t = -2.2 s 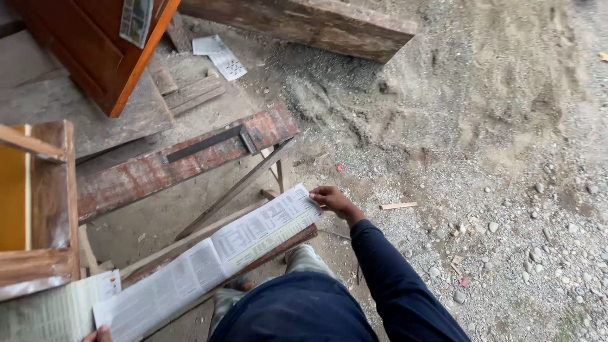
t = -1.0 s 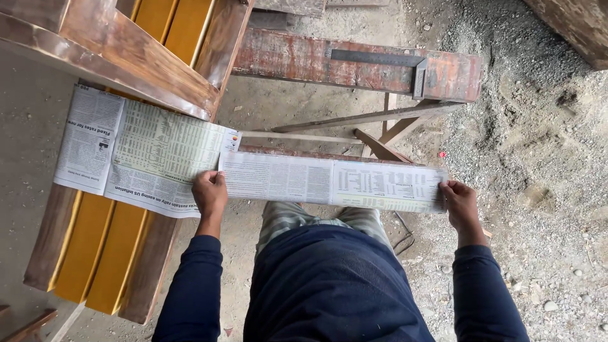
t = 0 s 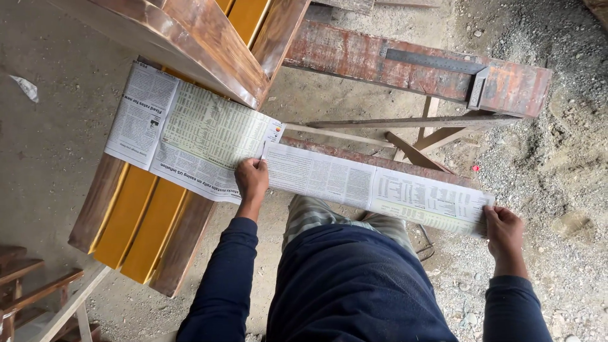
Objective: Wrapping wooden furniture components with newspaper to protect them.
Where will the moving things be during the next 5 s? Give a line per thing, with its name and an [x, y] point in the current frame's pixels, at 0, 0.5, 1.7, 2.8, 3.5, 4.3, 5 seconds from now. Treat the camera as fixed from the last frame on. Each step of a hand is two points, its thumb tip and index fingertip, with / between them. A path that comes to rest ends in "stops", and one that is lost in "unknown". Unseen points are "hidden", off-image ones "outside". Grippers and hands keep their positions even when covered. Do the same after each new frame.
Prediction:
left hand: [265, 160]/[262, 166] [263, 159]/[261, 166] [259, 159]/[257, 167] [265, 155]/[263, 162] [265, 157]/[262, 161] [268, 153]/[264, 148] [276, 156]/[270, 152]
right hand: [488, 204]/[484, 208] [486, 205]/[480, 209] [481, 205]/[476, 207] [487, 193]/[481, 196] [484, 194]/[480, 197] [482, 193]/[480, 196] [478, 190]/[475, 193]

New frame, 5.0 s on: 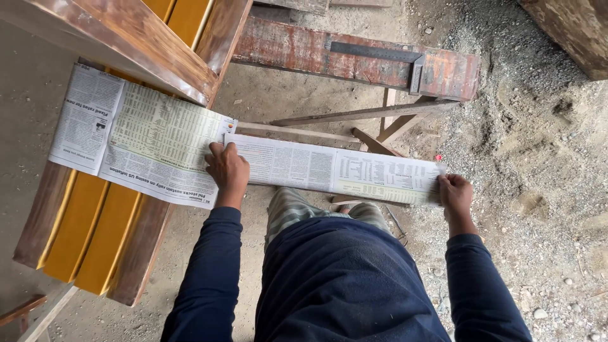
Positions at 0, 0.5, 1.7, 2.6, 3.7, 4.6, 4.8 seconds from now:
left hand: [241, 155]/[235, 151] [239, 156]/[240, 153] [277, 154]/[275, 149] [302, 157]/[276, 140] stops
right hand: [441, 174]/[439, 178] [447, 176]/[444, 179] [446, 177]/[452, 174] [323, 181]/[331, 156] [348, 177]/[370, 158] stops

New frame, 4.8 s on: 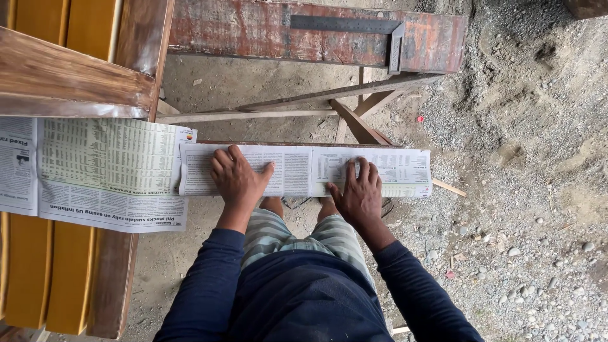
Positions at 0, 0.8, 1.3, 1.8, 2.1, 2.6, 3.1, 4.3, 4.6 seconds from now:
long folded newspaper strip: [306, 170] [300, 172] [306, 173] [305, 170] [304, 169] [301, 165] [296, 162] [293, 162] [291, 161]
left hand: [272, 166]/[236, 154] [278, 171]/[247, 157] [249, 193]/[245, 183] [245, 192]/[241, 183] [242, 187]/[238, 177] [239, 183]/[235, 175] [232, 182]/[228, 174] [257, 186]/[230, 160] [259, 184]/[228, 159]
right hand: [328, 184]/[351, 160] [298, 194]/[301, 171] [310, 197]/[301, 174] [312, 195]/[303, 172] [308, 191]/[301, 168] [307, 191]/[296, 169] [301, 192]/[294, 181] [316, 186]/[333, 162] [318, 186]/[339, 160]

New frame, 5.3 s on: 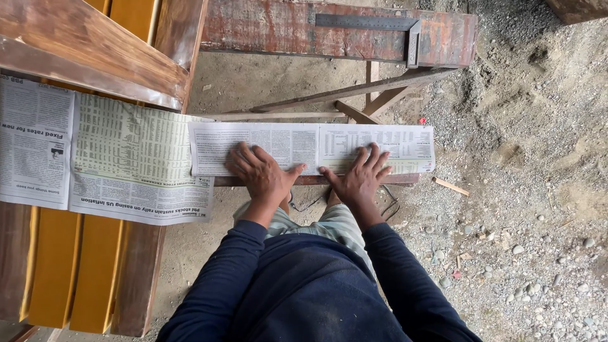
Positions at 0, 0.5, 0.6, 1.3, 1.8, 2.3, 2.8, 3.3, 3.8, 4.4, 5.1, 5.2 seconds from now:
long folded newspaper strip: [313, 149] [314, 148] [313, 148] [315, 148] [319, 150] [324, 151] [329, 155] [323, 148] [319, 148] [320, 152] [328, 146] [310, 147]
left hand: [302, 167]/[253, 148] [307, 171]/[249, 142] [308, 170]/[249, 142] [275, 172]/[207, 156] [257, 170]/[207, 157] [255, 170]/[207, 158] [270, 175]/[208, 158] [274, 173]/[222, 147] [274, 174]/[216, 148] [272, 177]/[208, 153] [281, 174]/[226, 154] [284, 176]/[242, 152]
right hand: [322, 169]/[366, 148] [318, 170]/[368, 142] [317, 171]/[368, 142] [361, 169]/[414, 148] [392, 170]/[438, 154] [428, 169]/[429, 175] [329, 190]/[340, 160] [320, 196]/[328, 164] [387, 189]/[404, 162] [415, 174]/[424, 162] [412, 173]/[434, 155] [379, 175]/[408, 150]

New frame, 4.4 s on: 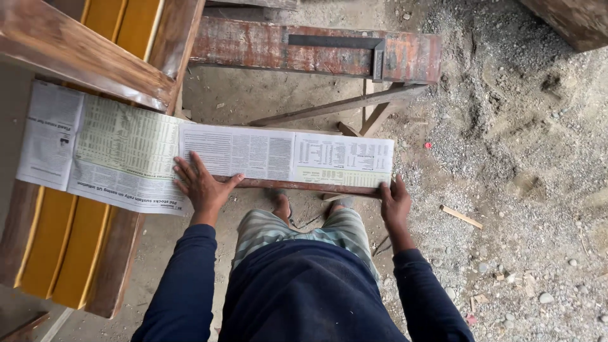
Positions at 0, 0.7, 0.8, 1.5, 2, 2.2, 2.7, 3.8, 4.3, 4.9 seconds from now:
long folded newspaper strip: [289, 157] [294, 150] [276, 150] [268, 161] [277, 165] [274, 167] [281, 172] [281, 184] [290, 192] [285, 174]
left hand: [243, 176]/[188, 152] [250, 174]/[201, 152] [251, 175]/[214, 151] [240, 177]/[217, 148] [228, 178]/[195, 147] [227, 180]/[191, 148] [241, 197]/[243, 183] [235, 172]/[232, 168] [162, 156]/[165, 156] [283, 177]/[250, 164]
right hand: [385, 183]/[397, 173] [379, 180]/[401, 164] [344, 180]/[370, 157] [266, 195]/[273, 165] [356, 205]/[373, 174] [362, 205]/[389, 178] [367, 211]/[370, 187] [349, 177]/[348, 172] [372, 182]/[377, 179] [353, 120]/[349, 109]

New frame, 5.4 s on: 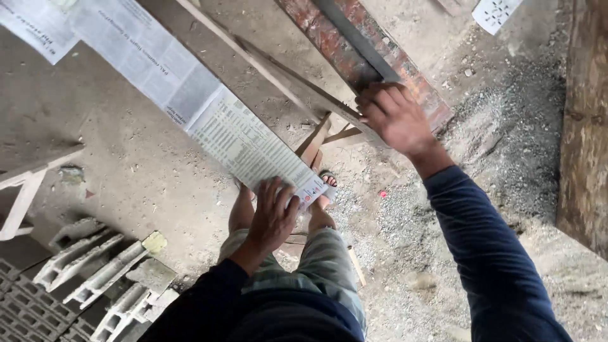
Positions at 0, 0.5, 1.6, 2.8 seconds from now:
long folded newspaper strip: [192, 103] [198, 113] [190, 102] [184, 106]
metal try square: [365, 51] [368, 224] [308, 193] [309, 191]
left hand: [294, 214]/[292, 200] [279, 196]/[270, 194] [297, 162]/[254, 143] [307, 167]/[251, 141]
right hand: [368, 118]/[361, 104] [431, 195]/[412, 197] [372, 171]/[353, 180] [345, 146]/[341, 158]

